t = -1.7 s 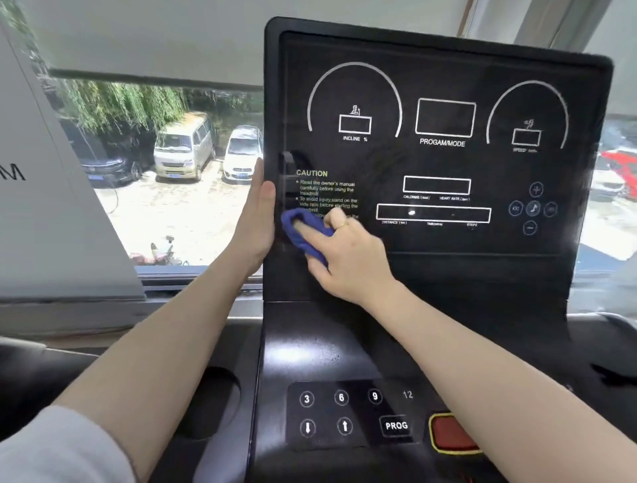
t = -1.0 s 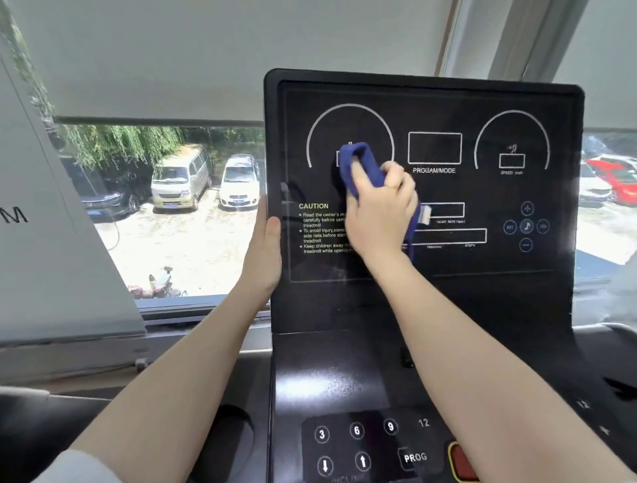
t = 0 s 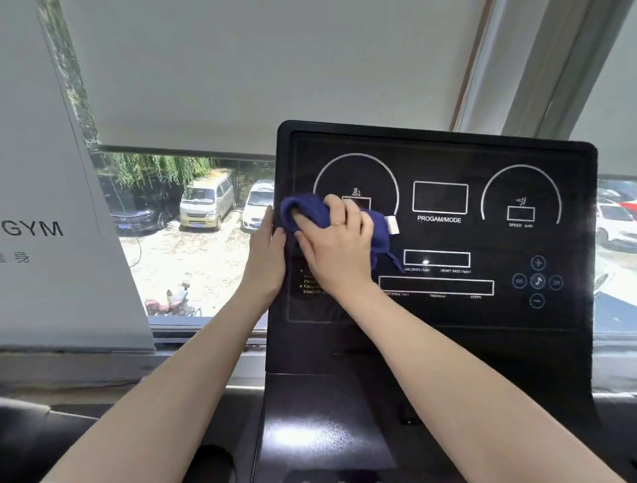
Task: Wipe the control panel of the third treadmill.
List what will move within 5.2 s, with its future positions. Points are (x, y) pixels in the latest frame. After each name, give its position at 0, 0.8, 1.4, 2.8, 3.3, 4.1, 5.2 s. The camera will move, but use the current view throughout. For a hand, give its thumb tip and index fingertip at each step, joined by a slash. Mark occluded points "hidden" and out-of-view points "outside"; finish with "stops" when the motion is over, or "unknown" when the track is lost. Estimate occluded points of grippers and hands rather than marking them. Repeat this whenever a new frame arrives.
blue cleaning cloth: (315, 208) (333, 192) (445, 154) (543, 171) (512, 259) (457, 291) (413, 252)
left hand: (281, 228)/(291, 209) (277, 211)/(272, 184) (275, 210)/(270, 191) (443, 302)/(361, 279) (442, 302)/(362, 279) (433, 304)/(360, 279) (281, 280)/(264, 267)
right hand: (305, 228)/(305, 215) (320, 209)/(319, 195) (424, 172)/(426, 153) (536, 196)/(523, 171) (519, 287)/(494, 266) (465, 324)/(442, 297) (399, 282)/(399, 253)

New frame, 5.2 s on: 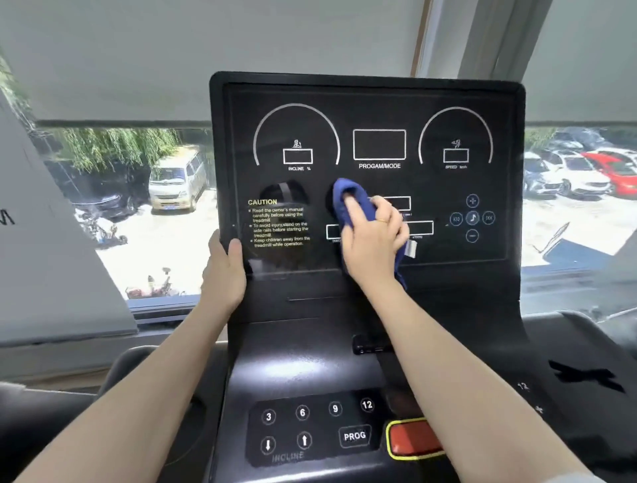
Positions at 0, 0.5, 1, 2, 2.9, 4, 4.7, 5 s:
blue cleaning cloth: (359, 199) (256, 248) (357, 243) (410, 248) (433, 263) (471, 229) (298, 271) (288, 284)
left hand: (234, 237)/(217, 227) (233, 240)/(241, 236) (238, 243)/(258, 253) (229, 245)/(231, 248) (381, 281)/(309, 282) (387, 278)/(306, 283) (233, 276)/(205, 257) (234, 275)/(243, 271)
right hand: (348, 229)/(347, 202) (247, 284)/(246, 256) (356, 275)/(345, 255) (400, 283)/(397, 255) (440, 296)/(426, 280) (460, 261)/(457, 236) (303, 300)/(297, 288) (265, 320)/(259, 317)

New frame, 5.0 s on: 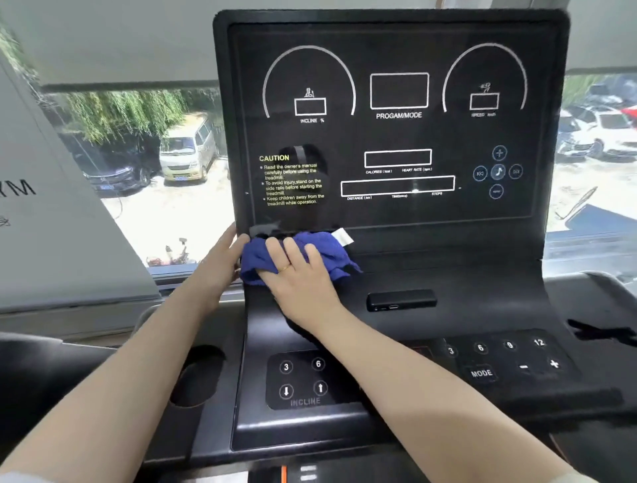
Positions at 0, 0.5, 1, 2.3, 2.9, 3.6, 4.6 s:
blue cleaning cloth: (302, 244) (304, 250) (402, 247) (267, 282) (361, 269) (398, 264) (542, 251)
left hand: (247, 234)/(256, 231) (248, 232)/(259, 228) (241, 239)/(240, 231) (245, 237)/(258, 240) (247, 241)/(266, 242) (243, 238)/(241, 237) (391, 284)/(378, 255)
right hand: (279, 279)/(273, 276) (315, 272)/(301, 258) (398, 268)/(394, 254) (275, 305)/(264, 293) (361, 302)/(357, 284) (405, 288)/(396, 280) (542, 283)/(528, 269)

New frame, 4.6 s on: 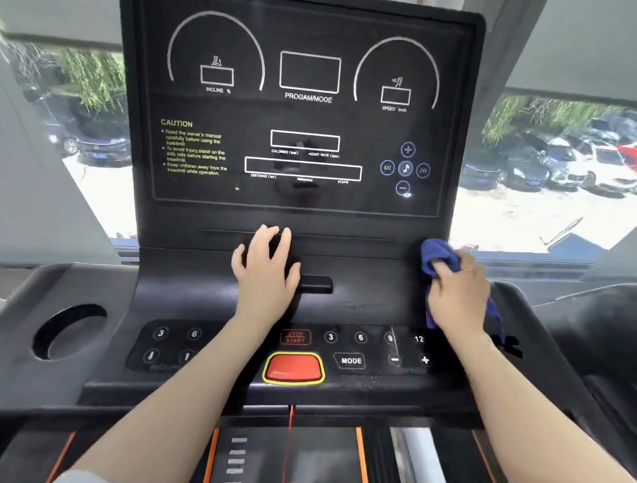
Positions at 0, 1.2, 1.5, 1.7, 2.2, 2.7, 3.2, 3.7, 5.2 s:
blue cleaning cloth: (444, 254) (350, 295) (384, 289) (354, 343) (276, 294) (154, 316) (162, 312) (272, 290) (375, 302)
left hand: (292, 267)/(284, 238) (267, 266)/(283, 234) (261, 269)/(281, 238) (259, 271)/(282, 242) (129, 269)/(112, 245) (136, 293)/(151, 258) (133, 290)/(149, 255) (127, 290)/(146, 256) (233, 341)/(239, 328)
right hand: (438, 284)/(432, 270) (353, 315)/(345, 309) (381, 317)/(376, 306) (287, 349)/(291, 341) (271, 339)/(270, 324) (153, 347)/(149, 331) (155, 352)/(158, 337) (275, 320)/(277, 318) (366, 315)/(373, 307)

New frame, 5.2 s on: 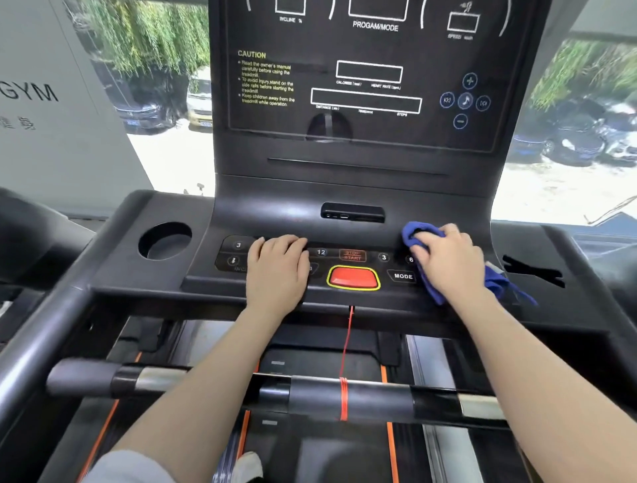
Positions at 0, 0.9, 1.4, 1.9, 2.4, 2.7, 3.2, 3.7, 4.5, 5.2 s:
blue cleaning cloth: (425, 231) (454, 224) (422, 250) (451, 230) (485, 236) (417, 262) (428, 288) (305, 269) (245, 266) (290, 202)
left hand: (301, 252)/(302, 247) (303, 252)/(301, 245) (362, 245)/(357, 240) (370, 251)/(360, 245) (361, 248)/(358, 243) (364, 248)/(358, 240) (341, 247)/(355, 225) (212, 242)/(234, 221) (169, 211)/(199, 211) (201, 235)/(214, 211)
right hand: (416, 242)/(422, 238) (448, 241)/(450, 237) (428, 273)/(418, 266) (453, 247)/(445, 246) (486, 253)/(483, 243) (414, 278)/(414, 288) (421, 296)/(425, 301) (250, 298)/(246, 300) (174, 288)/(182, 290) (277, 215)/(289, 217)

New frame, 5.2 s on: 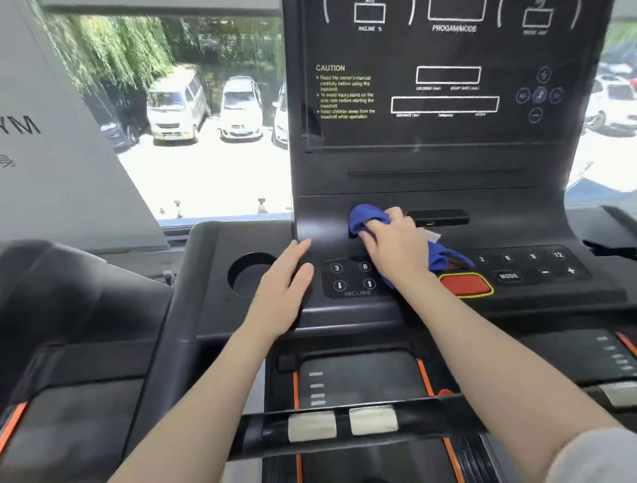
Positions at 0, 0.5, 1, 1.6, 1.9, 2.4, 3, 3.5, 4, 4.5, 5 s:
blue cleaning cloth: (373, 216) (372, 231) (398, 237) (516, 215) (485, 271) (537, 224) (500, 185) (358, 207) (463, 157) (404, 169) (398, 169)
left hand: (306, 264)/(313, 237) (307, 261)/(296, 234) (323, 267)/(303, 249) (433, 257)/(408, 258) (431, 255)/(404, 253) (434, 255)/(406, 250) (385, 207)/(375, 202) (296, 186)/(298, 157) (295, 180)/(287, 158) stops
right hand: (362, 231)/(371, 231) (361, 244)/(366, 242) (391, 245)/(389, 244) (510, 228)/(511, 231) (491, 290)/(484, 289) (536, 239)/(536, 244) (496, 197)/(492, 195) (359, 227)/(361, 223) (455, 178)/(452, 181) (406, 185)/(402, 188) (395, 183)/(389, 180)

